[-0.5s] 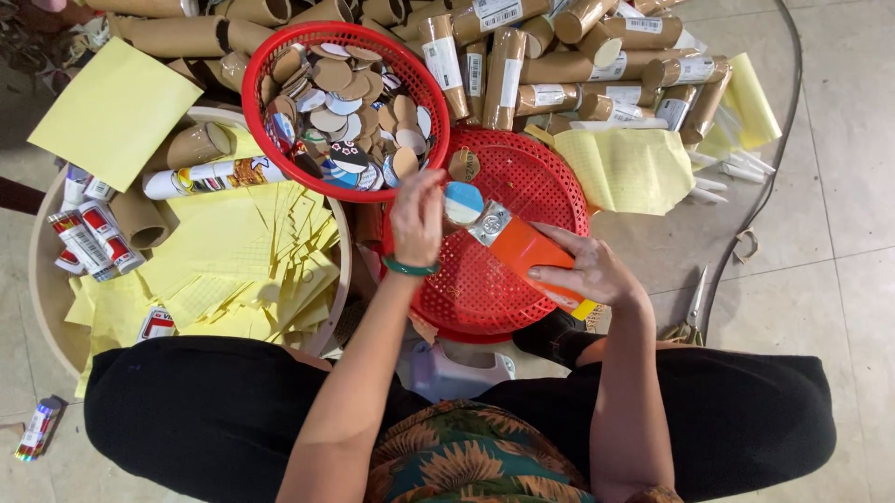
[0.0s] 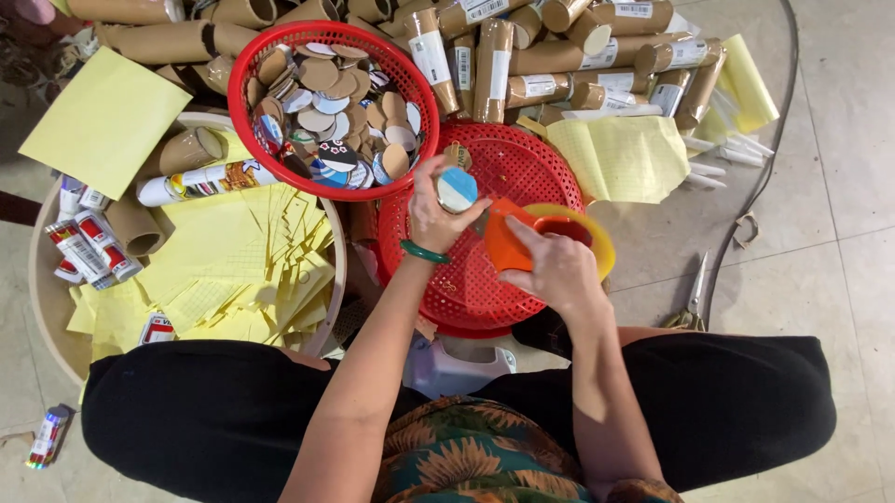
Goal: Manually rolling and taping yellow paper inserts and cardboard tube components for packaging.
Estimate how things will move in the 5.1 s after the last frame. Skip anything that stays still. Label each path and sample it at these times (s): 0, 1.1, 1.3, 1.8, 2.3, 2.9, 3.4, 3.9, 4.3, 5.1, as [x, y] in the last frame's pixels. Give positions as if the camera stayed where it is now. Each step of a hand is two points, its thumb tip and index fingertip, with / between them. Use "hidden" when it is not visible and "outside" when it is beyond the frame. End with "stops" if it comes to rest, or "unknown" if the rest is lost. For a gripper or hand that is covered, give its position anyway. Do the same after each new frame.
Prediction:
cardboard tube with white label: [454, 194] [461, 246] [466, 242] [462, 237] [455, 223] [443, 195] [466, 207] [481, 233] [470, 260] [498, 245]
orange tape dispenser with yellow tape roll: [538, 242] [533, 266] [544, 268] [533, 269] [518, 245] [582, 258] [544, 221] [549, 230] stops
left hand: [486, 200]/[445, 163] [470, 212]/[469, 220] [472, 203]/[465, 211] [462, 200]/[449, 200] [460, 250]/[446, 183] [458, 215]/[419, 175] [456, 208]/[468, 185] [466, 221]/[476, 208] [453, 226]/[492, 251] [504, 263]/[495, 240]
right hand: [500, 283]/[514, 219] [537, 287]/[532, 235] [546, 286]/[545, 240] [519, 272]/[537, 235] [499, 251]/[519, 211] [581, 284]/[580, 227] [496, 252]/[515, 191] [474, 191]/[522, 133] [481, 221]/[475, 190] [539, 162]/[514, 177]

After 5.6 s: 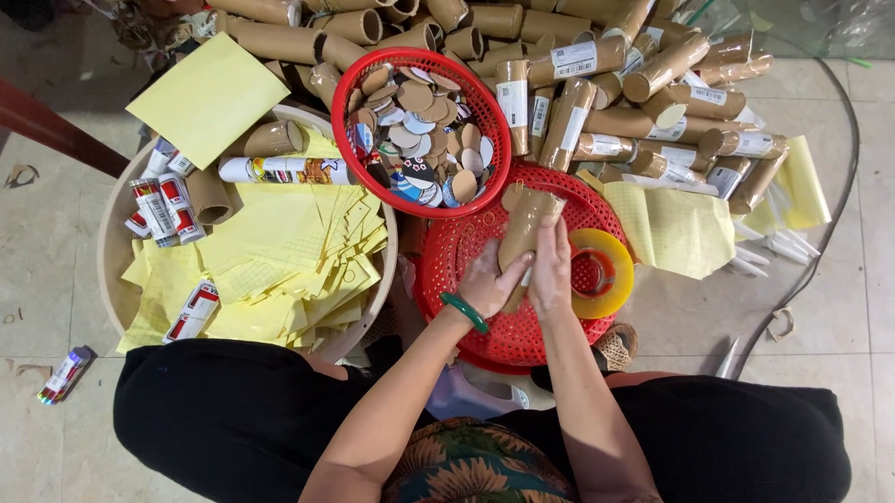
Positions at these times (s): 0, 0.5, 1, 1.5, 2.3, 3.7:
cardboard tube with white label: [526, 245] [542, 238] [516, 231] [521, 228] [502, 211] [492, 193]
left hand: [529, 257]/[510, 250] [542, 273]/[546, 260] [501, 243]/[515, 253] [516, 244]/[509, 249] [492, 228]/[488, 230] [487, 223]/[485, 207]
right hand: [550, 218]/[556, 213] [585, 206]/[538, 200] [522, 221]/[510, 213] [538, 220]/[514, 214] [505, 231]/[508, 222] [499, 239]/[502, 222]

